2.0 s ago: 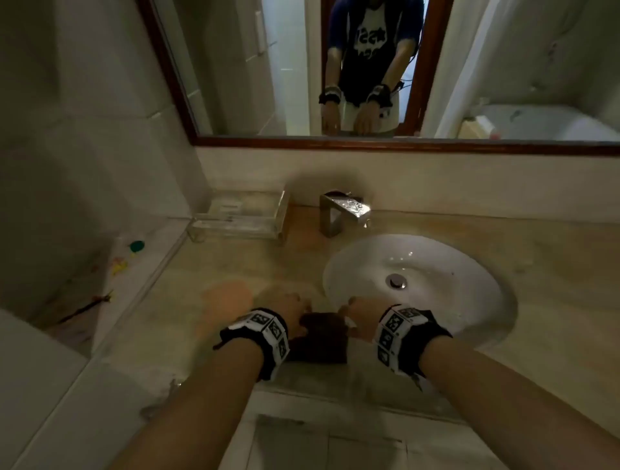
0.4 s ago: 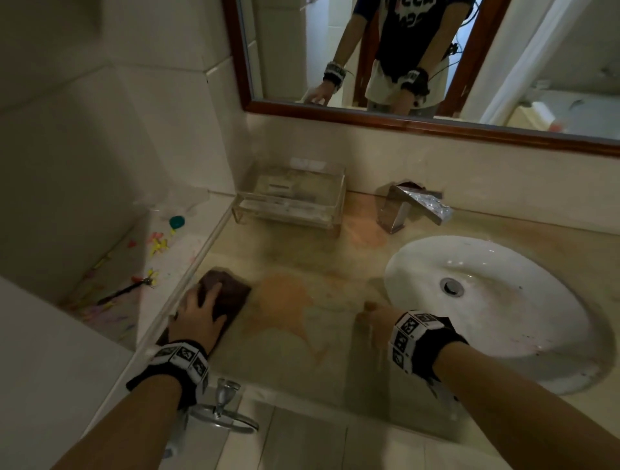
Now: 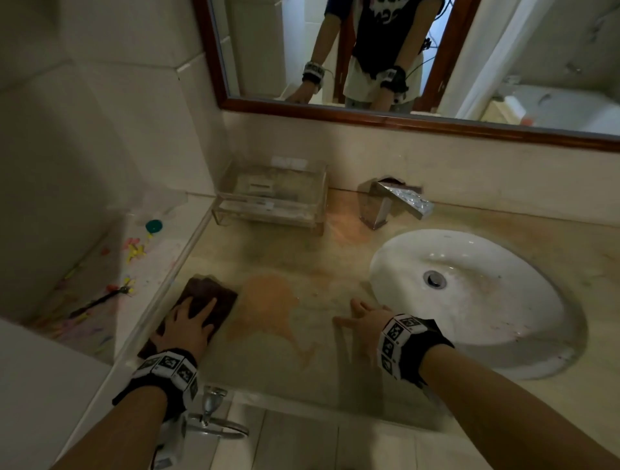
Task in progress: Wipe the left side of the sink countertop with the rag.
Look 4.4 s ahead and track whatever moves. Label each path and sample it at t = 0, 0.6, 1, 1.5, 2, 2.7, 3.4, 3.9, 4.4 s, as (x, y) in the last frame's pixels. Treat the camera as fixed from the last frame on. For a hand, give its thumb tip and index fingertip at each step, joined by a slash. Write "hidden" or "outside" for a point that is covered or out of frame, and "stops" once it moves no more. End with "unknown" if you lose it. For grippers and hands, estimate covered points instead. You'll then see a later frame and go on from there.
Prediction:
dark brown rag: (199, 308) (268, 331) (237, 284) (307, 328) (284, 340) (306, 315) (277, 263) (304, 270) (245, 241)
left hand: (215, 319)/(215, 295) (255, 336)/(277, 317) (234, 296)/(235, 265) (290, 330)/(313, 303) (296, 353)/(279, 321) (305, 330)/(305, 303) (271, 271)/(273, 249) (295, 277)/(303, 259) (239, 242)/(243, 233)
right hand: (362, 353)/(333, 316) (363, 351)/(333, 317) (365, 344)/(334, 315) (364, 357)/(344, 312) (379, 390)/(363, 325) (412, 383)/(390, 339) (382, 313)/(373, 297) (370, 319)/(350, 274) (362, 279)/(352, 255)

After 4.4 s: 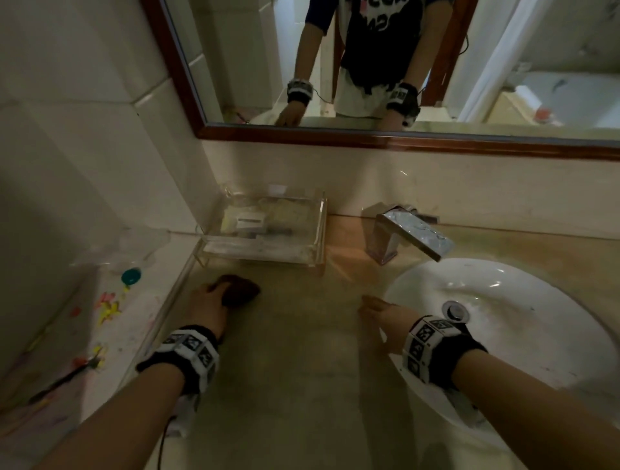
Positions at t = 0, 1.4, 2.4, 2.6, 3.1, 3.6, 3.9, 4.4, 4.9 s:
dark brown rag: (232, 293) (357, 356) (364, 406) (388, 390) outside outside outside (478, 406) (344, 274)
left hand: (225, 296)/(231, 282) (320, 385)/(326, 312) (319, 446)/(321, 358) (325, 468)/(325, 370) outside/(320, 374) (320, 467)/(319, 378) (318, 463)/(316, 376) (297, 397)/(298, 374) (281, 308)/(279, 277)
right hand: (371, 335)/(358, 301) (354, 373)/(342, 333) (384, 441)/(350, 411) (406, 412)/(371, 382) outside outside outside (485, 424)/(449, 380) (342, 291)/(331, 264)

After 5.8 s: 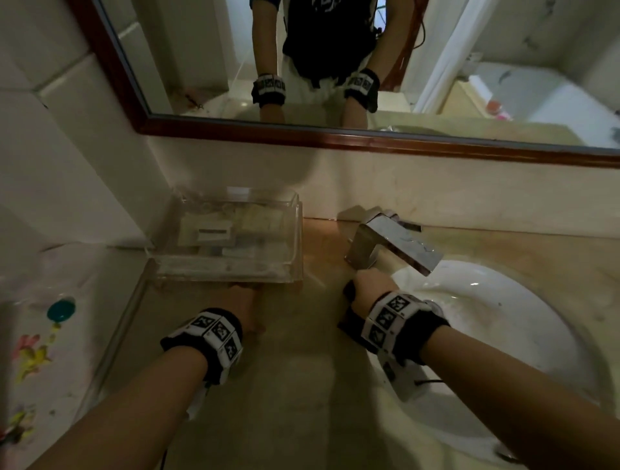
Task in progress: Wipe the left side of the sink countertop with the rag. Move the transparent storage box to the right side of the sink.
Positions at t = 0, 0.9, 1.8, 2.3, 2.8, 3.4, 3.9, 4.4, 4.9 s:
dark brown rag: (355, 310) (345, 295) (318, 235) (326, 266) (328, 277) (361, 293) (331, 314) (376, 323) (298, 374)
left hand: (266, 329)/(254, 299) (267, 324)/(250, 299) (258, 316)/(246, 318) (261, 322)/(247, 312) (266, 324)/(250, 300) (265, 325)/(262, 275) (261, 328)/(261, 288) (250, 313)/(255, 298) (229, 283)/(226, 286)
right hand: (351, 291)/(355, 295) (348, 295)/(347, 286) (321, 227)/(321, 227) (335, 275)/(312, 261) (333, 285)/(319, 265) (362, 320)/(344, 277) (333, 352)/(313, 301) (375, 334)/(360, 297) (268, 341)/(277, 331)

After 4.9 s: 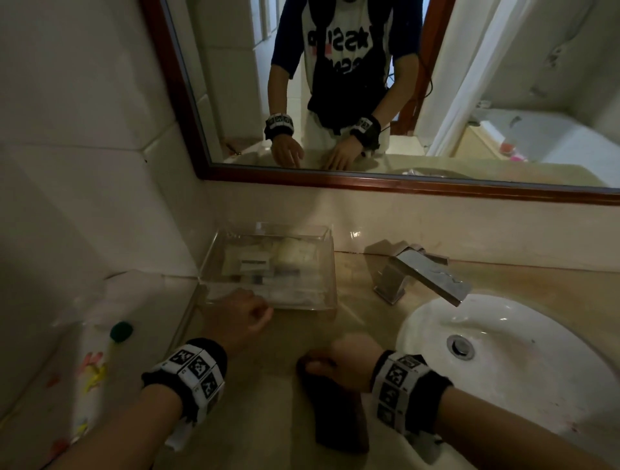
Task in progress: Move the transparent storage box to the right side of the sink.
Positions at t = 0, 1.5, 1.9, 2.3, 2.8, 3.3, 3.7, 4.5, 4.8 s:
dark brown rag: (331, 402) (322, 376) stops
transparent storage box: (269, 268) (270, 275) (275, 284) (304, 312) (416, 425) (590, 461) outside outside outside
left hand: (274, 307)/(269, 311) (246, 278)/(228, 245) (251, 288)/(233, 240) (282, 337)/(251, 277) outside/(368, 407) outside/(619, 461) outside outside outside
right hand: (308, 363)/(314, 356) (300, 281)/(317, 240) (313, 298)/(326, 254) (362, 341)/(368, 278) outside/(556, 422) outside outside outside outside

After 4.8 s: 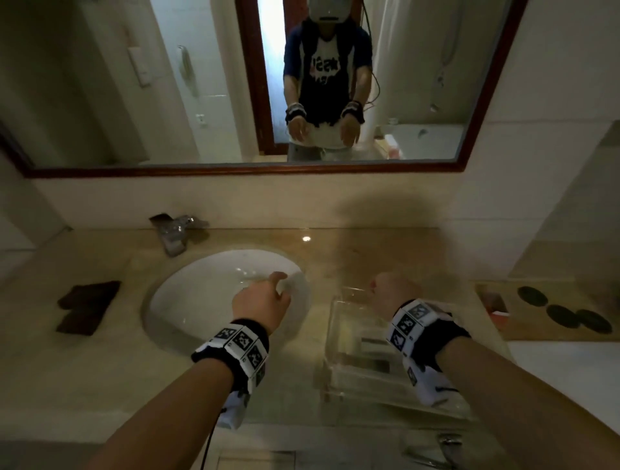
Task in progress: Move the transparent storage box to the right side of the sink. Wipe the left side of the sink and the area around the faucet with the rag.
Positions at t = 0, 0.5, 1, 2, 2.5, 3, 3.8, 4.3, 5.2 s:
dark brown rag: (88, 306) (88, 306) (97, 301) (72, 242) (87, 241) (125, 273) (143, 241) (137, 267) (140, 273)
left hand: (286, 286)/(286, 268) (136, 302)/(143, 290) (99, 307)/(99, 286) (63, 228)/(68, 229) (83, 232)/(84, 229) (113, 272)/(127, 258) (131, 240)/(141, 231) (116, 249)/(132, 243) (124, 250)/(135, 239)
right hand: (369, 290)/(373, 301) (210, 285)/(216, 291) (141, 290)/(151, 290) (142, 261)/(151, 255) (141, 281)/(149, 257) (140, 274)/(150, 255) (150, 270)/(152, 253) (145, 264)/(152, 252) (139, 252)/(143, 259)

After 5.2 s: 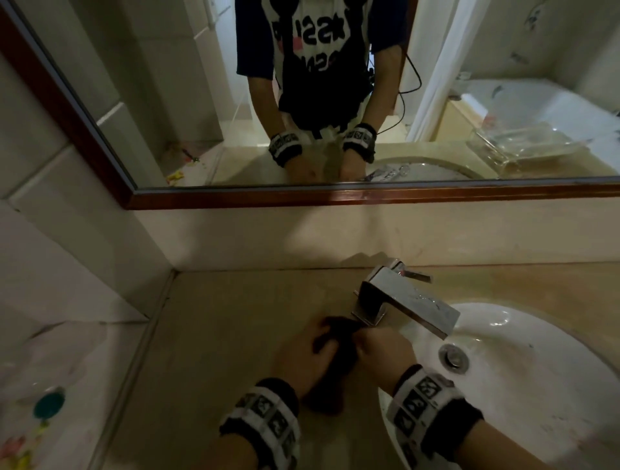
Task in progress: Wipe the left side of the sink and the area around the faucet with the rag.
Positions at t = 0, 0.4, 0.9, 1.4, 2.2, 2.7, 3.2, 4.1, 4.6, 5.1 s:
dark brown rag: (334, 359) (331, 349) (359, 354) (476, 285) (415, 296) (413, 282) (410, 321) (493, 284) (447, 330) (343, 454)
left hand: (334, 338)/(328, 309) (295, 381)/(267, 311) (292, 381)/(265, 313) (334, 329)/(313, 282) (342, 344)/(322, 288) (342, 344)/(322, 287) (340, 346)/(320, 289) (341, 341)/(323, 287) (344, 347)/(336, 314) (311, 439)/(300, 388)
right hand: (356, 339)/(352, 345) (307, 368)/(306, 328) (367, 373)/(341, 343) (474, 291)/(463, 264) (416, 315)/(403, 299) (411, 280)/(397, 262) (415, 315)/(402, 308) (502, 296)/(481, 276) (449, 328)/(431, 311) outside/(320, 447)

